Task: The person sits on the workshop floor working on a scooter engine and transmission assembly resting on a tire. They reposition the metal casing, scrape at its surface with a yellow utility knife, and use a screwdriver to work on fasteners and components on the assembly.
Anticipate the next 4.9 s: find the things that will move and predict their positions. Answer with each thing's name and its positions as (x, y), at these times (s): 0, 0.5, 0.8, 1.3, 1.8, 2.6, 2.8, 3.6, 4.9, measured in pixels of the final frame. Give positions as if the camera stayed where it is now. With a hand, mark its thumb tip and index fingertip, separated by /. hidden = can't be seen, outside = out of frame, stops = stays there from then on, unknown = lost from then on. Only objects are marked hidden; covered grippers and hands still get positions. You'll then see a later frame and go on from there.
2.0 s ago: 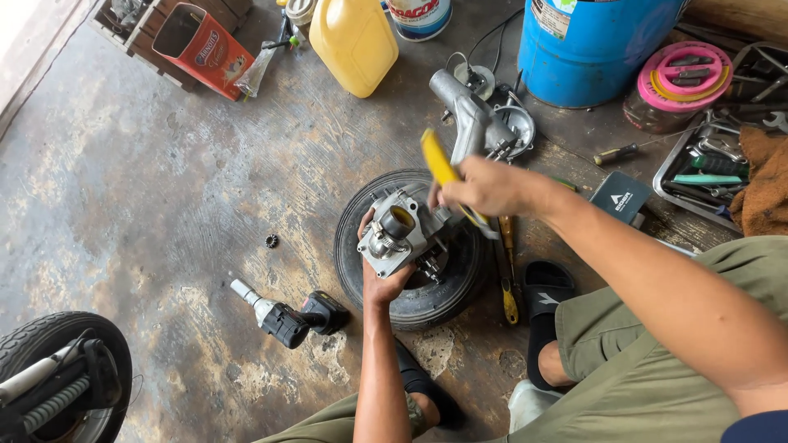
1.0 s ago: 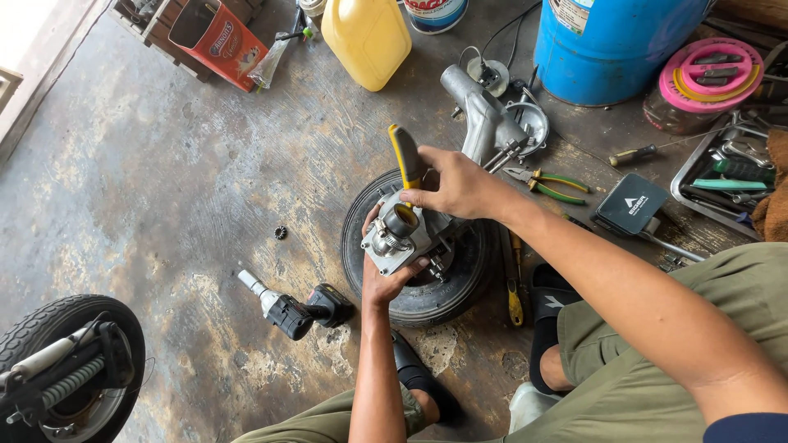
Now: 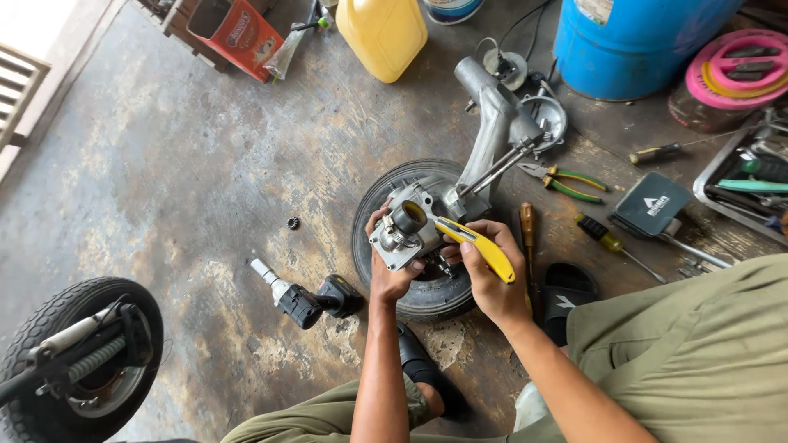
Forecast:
silver scooter engine casing: (453, 203) (452, 204) (454, 204) (453, 203) (454, 202) (455, 201) (453, 202) (458, 205) (421, 216)
yellow utility knife: (480, 247) (478, 241) (479, 240) (478, 239) (493, 240) (463, 256) (467, 252) (530, 243) (481, 271)
left hand: (430, 268)/(388, 208) (428, 271)/(388, 211) (428, 271)/(389, 211) (428, 271)/(389, 211) (428, 272)/(390, 210) (432, 270)/(391, 208) (432, 272)/(391, 210) (445, 259)/(396, 204) (359, 250)/(386, 220)
right hand: (468, 241)/(469, 225) (462, 239)/(464, 224) (464, 238)/(464, 223) (458, 238)/(459, 221) (476, 236)/(477, 225) (456, 266)/(428, 215) (461, 264)/(432, 239) (512, 240)/(502, 229) (471, 274)/(492, 251)

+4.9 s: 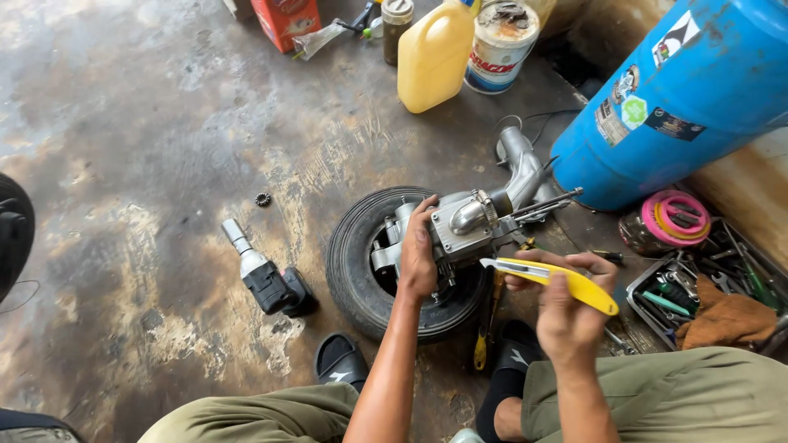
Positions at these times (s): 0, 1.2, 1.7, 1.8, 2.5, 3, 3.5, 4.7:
yellow utility knife: (557, 279) (515, 270) (512, 273) (504, 272) (539, 276) (582, 278) (601, 272) (599, 271)
left hand: (421, 226)/(443, 211) (439, 223)/(459, 210) (439, 221)/(458, 208) (438, 221)/(458, 208) (461, 229)/(458, 218) (452, 214)/(451, 223) (429, 197)/(452, 214) (450, 215)/(472, 186)
right hand: (552, 278)/(568, 266) (496, 257)/(512, 243) (493, 258)/(506, 246) (486, 262)/(499, 250) (516, 265)/(537, 245) (555, 272)/(571, 254) (576, 265)/(579, 256) (571, 263)/(574, 249)

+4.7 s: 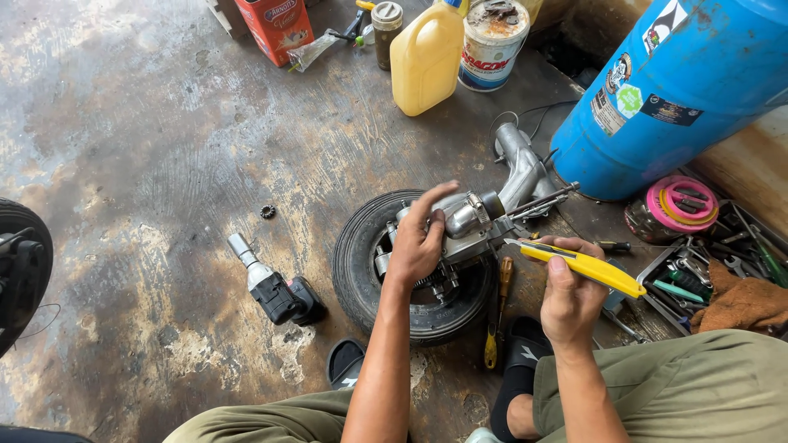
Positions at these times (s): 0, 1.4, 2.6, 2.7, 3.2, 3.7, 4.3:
silver scooter engine casing: (483, 221) (495, 225) (507, 218) stops
yellow utility knife: (584, 263) (605, 266) (530, 277) (520, 275) (523, 293) stops
left hand: (437, 219)/(457, 188) (493, 215)/(482, 194) (488, 196)/(487, 194) (485, 195)/(487, 193) (484, 194)/(485, 190) (479, 194)/(485, 192) (490, 201)/(484, 191)
right hand: (558, 257)/(561, 242) (573, 255)/(573, 243) (515, 290)/(538, 281) (511, 289)/(533, 281) (492, 327)/(499, 321) (486, 328)/(495, 318) (475, 328)/(495, 310)

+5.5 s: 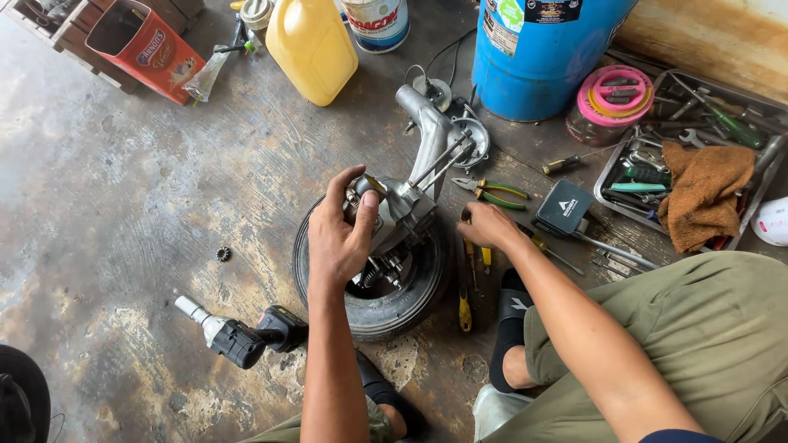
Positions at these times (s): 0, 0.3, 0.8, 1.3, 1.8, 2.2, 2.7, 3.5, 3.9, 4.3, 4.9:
silver scooter engine casing: (406, 207) (412, 206) (417, 205) (414, 217) (408, 209) (402, 219) (394, 225) (372, 252) (383, 268) (377, 272) (386, 296)
left hand: (373, 198)/(364, 172) (378, 198)/(367, 171) (362, 191)/(365, 176) (354, 222)/(359, 210) (348, 247)/(341, 213) (318, 260)/(331, 222) (242, 298)/(257, 252) (204, 314)/(238, 271) (225, 314)/(254, 277) (205, 276)/(243, 241) (212, 242)/(255, 228)
right hand: (460, 225)/(469, 223) (458, 227)/(466, 224) (456, 232)/(464, 229) (469, 183)/(459, 176) (443, 151)/(433, 149) (429, 158)/(432, 153) (418, 148)/(426, 152) (360, 209)/(398, 173) (397, 238)/(425, 207) (384, 227)/(427, 207) (402, 315)/(435, 286)

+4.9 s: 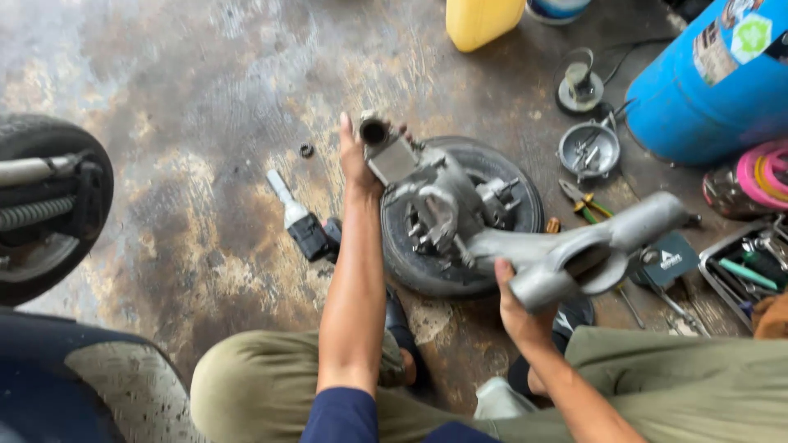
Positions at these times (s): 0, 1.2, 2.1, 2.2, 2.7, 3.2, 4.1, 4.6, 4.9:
silver scooter engine casing: (480, 240) (495, 234) (484, 227) (483, 226) (488, 233) (485, 246) (485, 236) (484, 231) (482, 228)
left hand: (344, 113)/(382, 120) (368, 107)/(392, 118) (352, 111)/(384, 110) (350, 112)/(385, 109) (375, 109)/(402, 112) (393, 147)/(392, 121) (422, 162)/(381, 126) (417, 179)/(387, 130) (419, 169)/(388, 127)
right hand: (491, 262)/(530, 253) (529, 248)/(555, 226) (497, 249)/(522, 246) (497, 246)/(524, 243) (505, 248)/(498, 253) (487, 267)/(483, 277) (477, 154)/(469, 151) (460, 166)/(454, 161) (452, 172)/(441, 164)

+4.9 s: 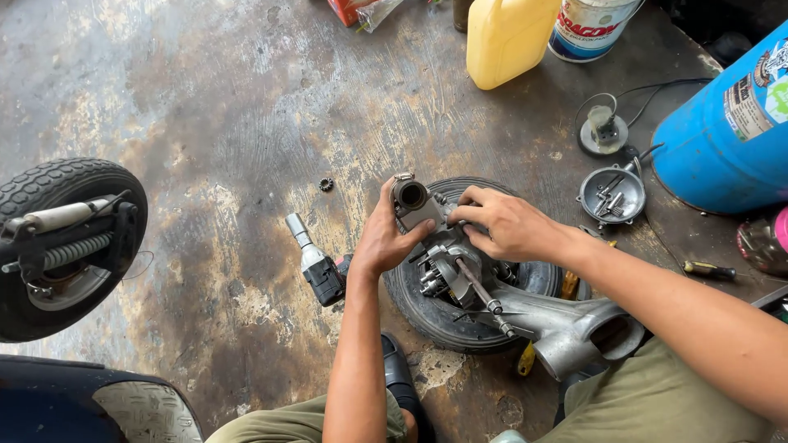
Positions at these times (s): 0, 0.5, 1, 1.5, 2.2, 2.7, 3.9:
silver scooter engine casing: (497, 298) (498, 305) (504, 281) stops
screwdriver with worn gray and pale yellow handle: (710, 269) (710, 269) (710, 269) (710, 269) (678, 251) outside (640, 186)
left hand: (433, 225)/(404, 177) (429, 232)/(408, 191) (568, 177)/(577, 135) (588, 225)/(596, 213) (616, 216)/(636, 201) (629, 198)/(645, 175) (475, 180)/(460, 178)
right hand: (468, 231)/(457, 222) (504, 196)/(490, 184) (679, 227)/(680, 221) (569, 290)/(583, 287) (692, 254)/(707, 242) (772, 177)/outside (486, 179)/(485, 175)

